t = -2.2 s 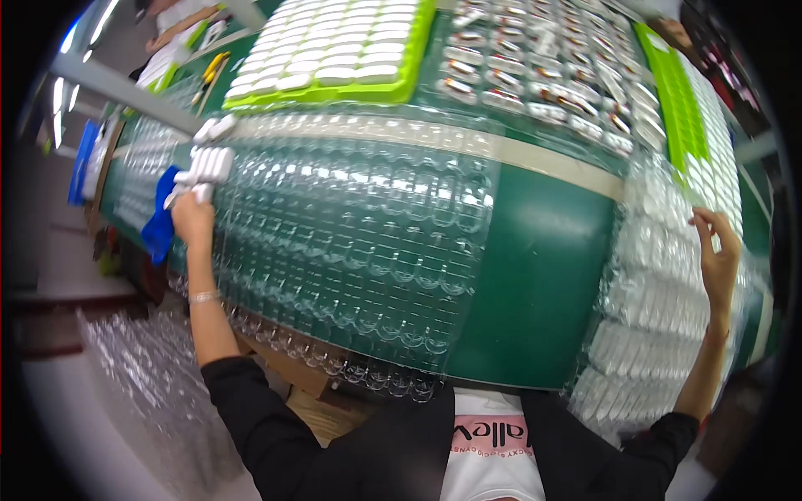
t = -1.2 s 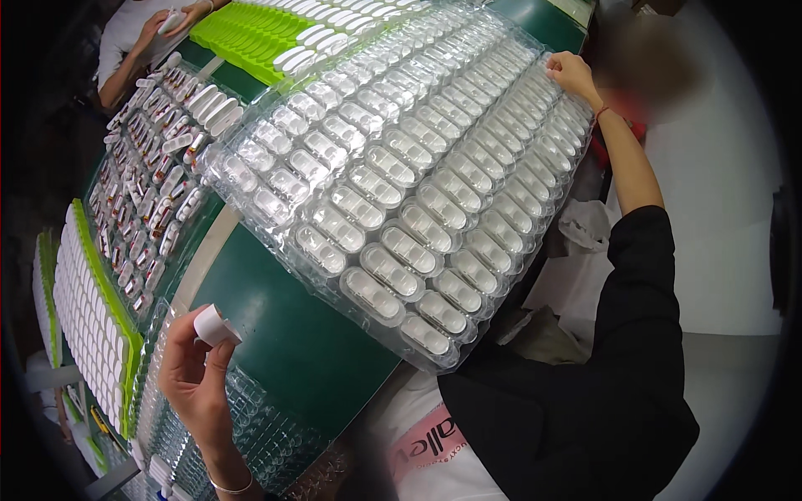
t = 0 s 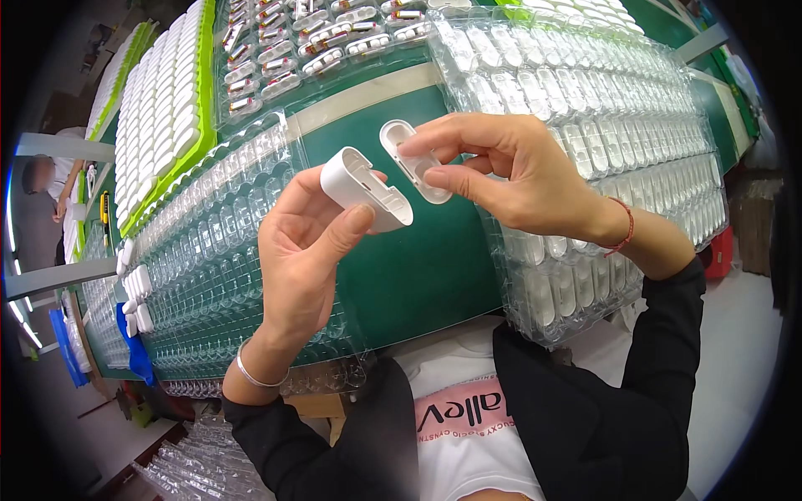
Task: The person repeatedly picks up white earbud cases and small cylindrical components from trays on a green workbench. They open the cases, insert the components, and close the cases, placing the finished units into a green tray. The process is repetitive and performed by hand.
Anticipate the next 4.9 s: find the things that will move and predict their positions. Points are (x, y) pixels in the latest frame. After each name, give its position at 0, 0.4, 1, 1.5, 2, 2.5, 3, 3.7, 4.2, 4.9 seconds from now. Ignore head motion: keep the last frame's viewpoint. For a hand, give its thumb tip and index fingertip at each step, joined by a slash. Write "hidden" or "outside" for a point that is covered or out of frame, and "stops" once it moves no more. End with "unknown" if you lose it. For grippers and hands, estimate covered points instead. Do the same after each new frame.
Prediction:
white earbud case body: (365, 190) (368, 187) (371, 189) (370, 191) (394, 190) (399, 192) (391, 207) (454, 1) (462, 14) hidden
white earbud case lid: (415, 160) (416, 158) (417, 158) (412, 160) (416, 154) (416, 156) (404, 168) outside hidden hidden
left hand: (367, 212)/(355, 166) (375, 211)/(355, 164) (375, 214)/(361, 165) (371, 209)/(359, 173) (398, 209)/(381, 177) (412, 216)/(385, 182) (395, 225)/(375, 192) (283, 271)/(275, 252) (272, 296)/(270, 289) (137, 332)/(128, 328)
right hand: (438, 188)/(406, 154) (432, 190)/(412, 161) (432, 187)/(412, 163) (431, 178)/(410, 160) (433, 176)/(421, 160) (439, 188)/(428, 178) (431, 187)/(419, 175) outside (480, 20)/(478, 17) (495, 9)/(494, 6)

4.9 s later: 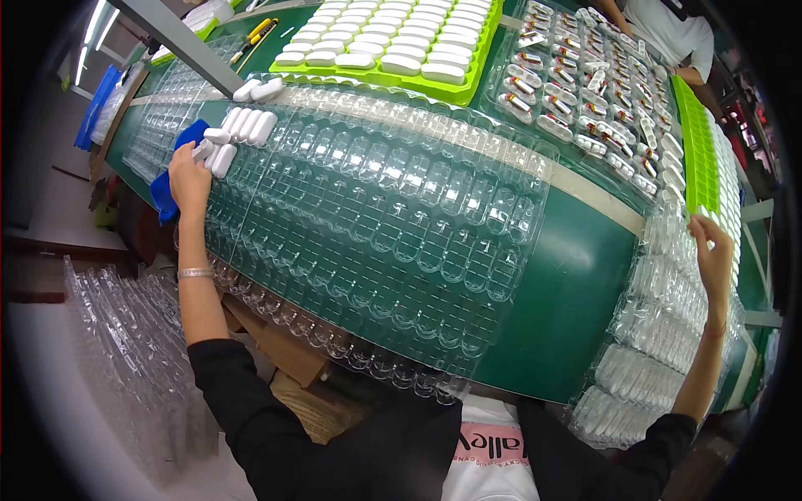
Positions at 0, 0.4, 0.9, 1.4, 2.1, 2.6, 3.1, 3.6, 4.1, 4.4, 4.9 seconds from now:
white earbud case body: (202, 152) (383, 164) (485, 222) (573, 283) (631, 305) (626, 310) (631, 314) (623, 325) (599, 327) (620, 275) (670, 144)
white earbud case lid: hidden hidden hidden (712, 399) (648, 301) (647, 302) (649, 299) (642, 310) (614, 305) (638, 259) (674, 134)
left hand: (198, 156)/(193, 144) (381, 175)/(389, 137) (561, 256)/(583, 258) (562, 285)/(586, 273) (630, 320)/(633, 278) (627, 322)/(627, 282) (627, 328)/(635, 291) (615, 339)/(625, 304) (591, 338)/(597, 305) (612, 291)/(616, 255) (488, 271)/(512, 252)
right hand: (695, 224)/(694, 219) (701, 286)/(702, 277) (714, 397)/(714, 397) (713, 400)/(713, 400) (646, 316)/(650, 304) (642, 316)/(648, 309) (638, 323)/(648, 316) (641, 328)/(645, 327) (612, 324)/(621, 315) (630, 298)/(633, 284) (679, 152)/(675, 147)

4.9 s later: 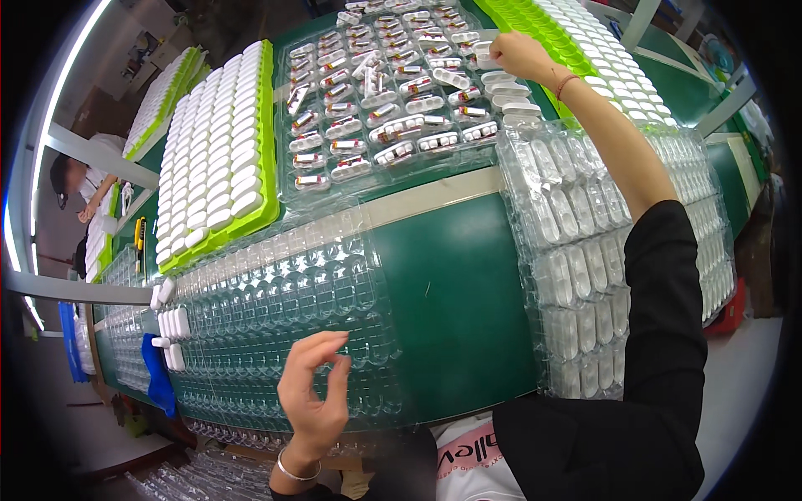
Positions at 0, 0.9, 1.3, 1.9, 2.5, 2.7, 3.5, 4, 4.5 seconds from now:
white earbud case body: (490, 59) (476, 50) hidden hidden hidden hidden hidden hidden hidden
white earbud case body: (160, 342) (160, 342) (160, 342) (225, 320) (393, 261) (493, 266) (479, 331) (477, 334) (472, 343)
white earbud case lid: hidden hidden hidden hidden hidden (728, 275) (580, 255) (493, 306) (490, 308)
left hand: (341, 359)/(341, 339) (289, 354)/(291, 352) (250, 342)/(250, 335) (161, 326)/(153, 323) (355, 267)/(351, 234) (437, 271)/(443, 234) (449, 324)/(441, 281) (460, 333)/(453, 292) (457, 347)/(444, 303)
right hand: (503, 57)/(497, 57) (486, 50)/(480, 47) (434, 30)/(427, 22) (614, 145)/(606, 133) (734, 265)/(735, 260) (728, 276)/(729, 272) (596, 255)/(582, 245) (498, 319)/(492, 302) (495, 333)/(489, 310)

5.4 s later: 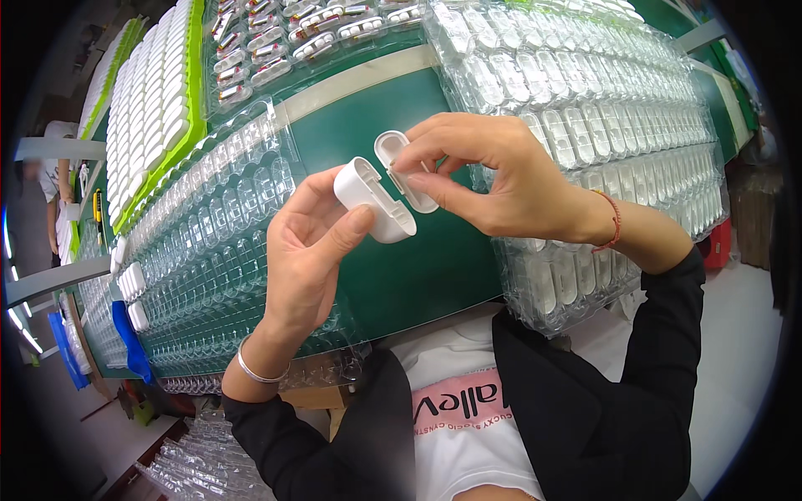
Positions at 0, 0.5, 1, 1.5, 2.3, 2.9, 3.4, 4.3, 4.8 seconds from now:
white earbud case body: (373, 200) (388, 193) (400, 214) (352, 90) outside hidden hidden hidden hidden
white earbud case lid: (406, 170) (408, 161) (414, 178) (353, 54) outside hidden hidden hidden hidden
white insert with silver battery: hidden hidden hidden outside outside outside (279, 99) (285, 97) (274, 163)
left hand: (367, 212)/(358, 169) (389, 209)/(373, 172) (397, 224)/(391, 193) (342, 125)/(343, 107) (163, 211)/(177, 195) (187, 212)/(197, 203) (291, 139)/(265, 110) (300, 132)/(277, 95) (301, 177)/(277, 141)
right hand: (418, 186)/(406, 168) (421, 183)/(418, 173) (435, 196)/(428, 185) (384, 93)/(364, 73) outside outside (317, 124)/(281, 100) (311, 120)/(282, 88) (306, 146)/(282, 143)

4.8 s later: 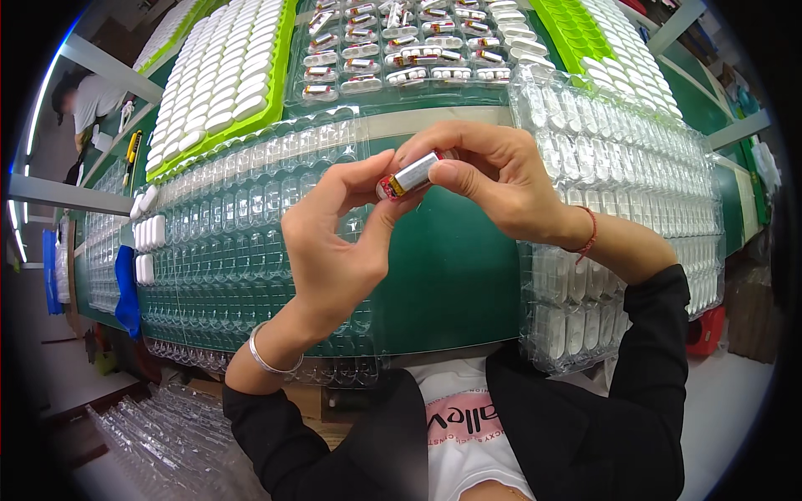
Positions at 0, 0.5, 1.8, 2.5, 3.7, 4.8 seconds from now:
white insert with silver battery: (409, 177) (417, 158) hidden (434, 31) stops
white insert with silver battery: (484, 43) (484, 43) (481, 50) (403, 190) (409, 207) (378, 218)
left hand: (400, 194)/(391, 155) (418, 196)/(402, 144) (356, 248)/(365, 220) (400, 202)/(402, 165) (408, 223)/(397, 193) (403, 241)/(370, 219)
right hand: (429, 172)/(405, 160) (431, 136)/(408, 148) (486, 47)/(482, 41) (460, 207)/(426, 201) (431, 220)/(408, 190) (401, 231)/(415, 211)

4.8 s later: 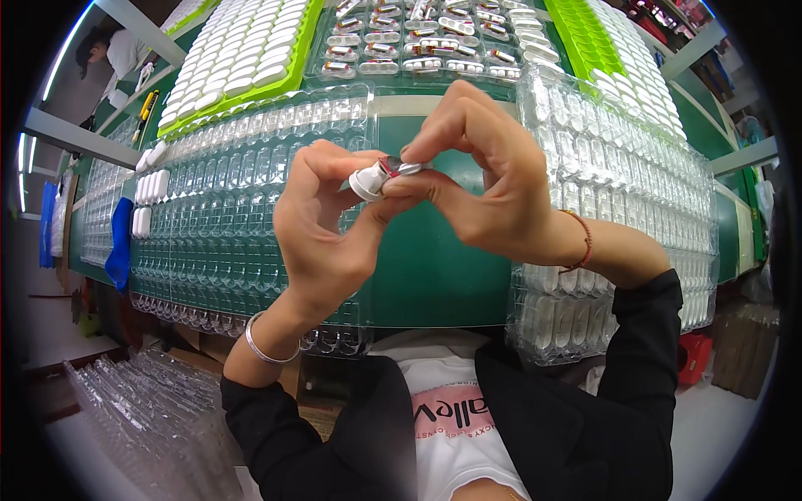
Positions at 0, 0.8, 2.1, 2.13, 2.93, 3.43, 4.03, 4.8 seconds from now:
white insert with silver battery: (382, 178) (378, 179) (428, 222) (427, 223) (461, 198) (508, 150) (446, 149) (434, 168)
left hand: (403, 195)/(375, 167) (392, 191)/(369, 155) (387, 225)/(378, 216) (388, 229)/(378, 221) (384, 225)/(405, 188) (473, 185)/(463, 152) (451, 175)/(440, 147) (434, 195)/(419, 155)
right hand: (403, 181)/(419, 158) (413, 207)/(399, 161) (437, 224)/(432, 218) (439, 228)/(436, 221) (458, 181)/(452, 167) (505, 132)/(499, 125) (468, 152)/(452, 118) (458, 175)/(445, 141)

